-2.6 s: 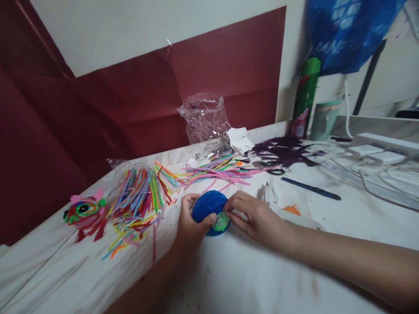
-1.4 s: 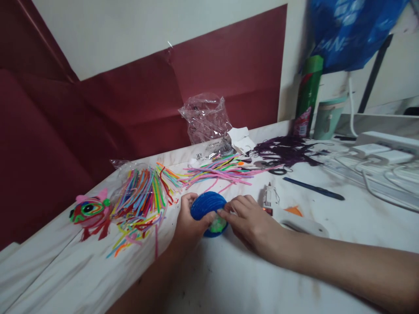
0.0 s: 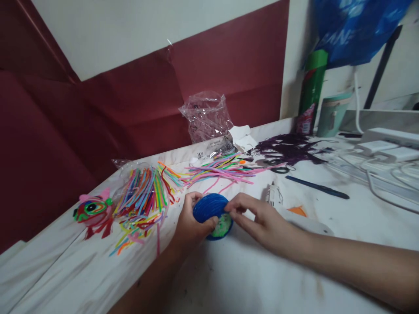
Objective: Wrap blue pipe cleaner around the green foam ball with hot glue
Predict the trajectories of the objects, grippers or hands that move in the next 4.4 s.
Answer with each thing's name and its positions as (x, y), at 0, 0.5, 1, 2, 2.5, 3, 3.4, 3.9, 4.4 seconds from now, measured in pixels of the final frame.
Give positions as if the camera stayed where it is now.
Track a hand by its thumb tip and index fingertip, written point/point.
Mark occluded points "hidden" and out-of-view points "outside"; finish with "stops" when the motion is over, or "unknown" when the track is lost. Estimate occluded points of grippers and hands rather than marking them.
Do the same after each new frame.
green foam ball wrapped in blue pipe cleaner: (213, 215) (207, 212) (206, 213) (194, 203) (192, 205) (190, 219) (201, 207) (214, 213) (215, 214)
blue pipe cleaner: hidden hidden hidden hidden hidden hidden (175, 131) (285, 196) (279, 199)
left hand: (215, 217)/(202, 199) (204, 210)/(194, 197) (206, 217)/(197, 201) (180, 237)/(192, 197) (180, 234)/(193, 195) (183, 253)/(209, 216) (197, 207)/(193, 194) (211, 211)/(199, 197) (215, 214)/(202, 197)
right hand: (232, 212)/(229, 218) (249, 158)/(258, 173) (195, 184)/(207, 190) (148, 216)/(143, 214) (142, 224)/(136, 222) (129, 218)/(129, 223) (170, 131)/(166, 138) (227, 200)/(229, 212) (227, 207)/(229, 216)

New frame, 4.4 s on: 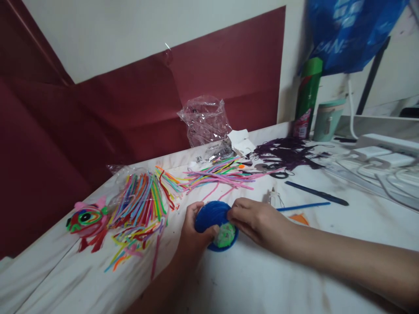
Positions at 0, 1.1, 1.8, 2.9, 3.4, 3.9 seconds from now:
blue pipe cleaner: (283, 209) (288, 220) (297, 227) (295, 221) (295, 221) (291, 223)

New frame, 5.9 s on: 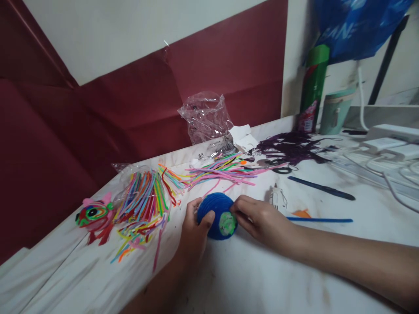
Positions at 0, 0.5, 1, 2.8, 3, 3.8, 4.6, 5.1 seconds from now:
green foam ball wrapped in blue pipe cleaner: (217, 216) (217, 216) (214, 219) (199, 206) (198, 207) (204, 210) stops
blue pipe cleaner: (293, 219) (294, 219) (290, 220) (216, 155) (218, 160) (241, 167) (240, 168) (251, 174)
white hot glue gun: (278, 201) (278, 201) (278, 201) (279, 212) (271, 209) (258, 215) stops
left hand: (213, 209)/(204, 201) (221, 221)/(202, 201) (221, 221)/(202, 199) (188, 199)/(187, 193) (190, 199)/(188, 194) (200, 204)/(193, 197) stops
right hand: (236, 212)/(234, 220) (237, 215)/(237, 225) (233, 220)/(230, 227) (299, 217)/(294, 222) (278, 214)/(278, 223) (257, 227)/(254, 237) stops

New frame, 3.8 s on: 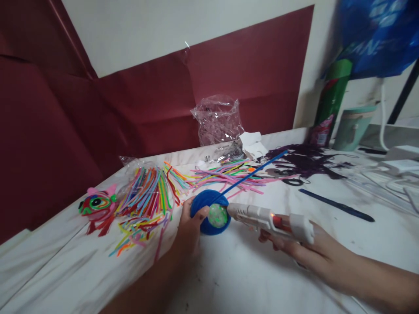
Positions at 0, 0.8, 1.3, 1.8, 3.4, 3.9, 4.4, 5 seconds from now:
blue pipe cleaner: (254, 172) (253, 173) (265, 180) (258, 173) (254, 172) (251, 169) (257, 172) (246, 169)

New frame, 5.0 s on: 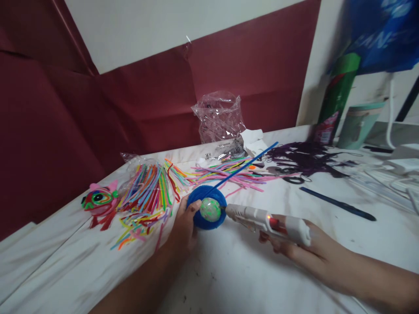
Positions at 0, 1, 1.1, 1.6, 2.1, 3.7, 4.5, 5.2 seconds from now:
green foam ball wrapped in blue pipe cleaner: (208, 207) (209, 208) (210, 209) (214, 212) (213, 212) (208, 206) (209, 208) (212, 210)
blue pipe cleaner: (245, 166) (247, 166) (257, 171) (277, 185) (267, 175) (244, 161) (243, 163) (269, 172)
left hand: (201, 200)/(197, 192) (204, 201)/(200, 194) (205, 202)/(201, 194) (212, 208)/(205, 196) (211, 206)/(203, 196) (201, 199)/(198, 194) (201, 200)/(200, 194) (208, 203)/(204, 193)
right hand: (268, 240)/(267, 249) (272, 236)/(269, 247) (271, 234)/(267, 245) (270, 239)/(265, 247) (269, 237)/(264, 247) (272, 240)/(270, 252) (274, 239)/(277, 254) (272, 237)/(268, 247)

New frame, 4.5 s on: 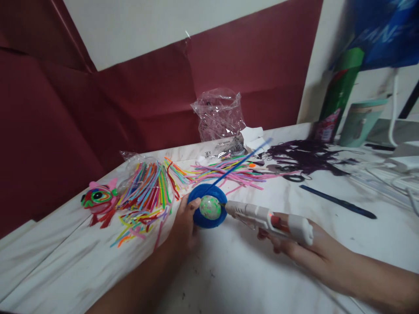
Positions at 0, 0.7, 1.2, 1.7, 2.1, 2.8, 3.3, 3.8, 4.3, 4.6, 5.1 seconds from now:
blue pipe cleaner: (242, 161) (269, 170) (247, 159) (265, 172) (253, 163) (259, 173) (263, 174) (270, 174) (269, 175) (247, 163) (263, 171)
left hand: (200, 198)/(198, 192) (207, 201)/(202, 191) (201, 198)/(199, 191) (208, 204)/(203, 193) (205, 201)/(200, 193) (208, 202)/(201, 192) (208, 203)/(200, 192) (210, 205)/(202, 194) (209, 204)/(201, 193) (203, 199)/(197, 190) (209, 204)/(203, 193)
right hand: (272, 237)/(275, 251) (271, 235)/(266, 245) (273, 234)/(271, 248) (267, 232)/(263, 243) (268, 236)/(267, 245) (270, 237)/(270, 249) (268, 235)/(264, 245) (270, 238)/(265, 247) (269, 235)/(264, 246) (270, 237)/(264, 245) (268, 243)/(260, 243)

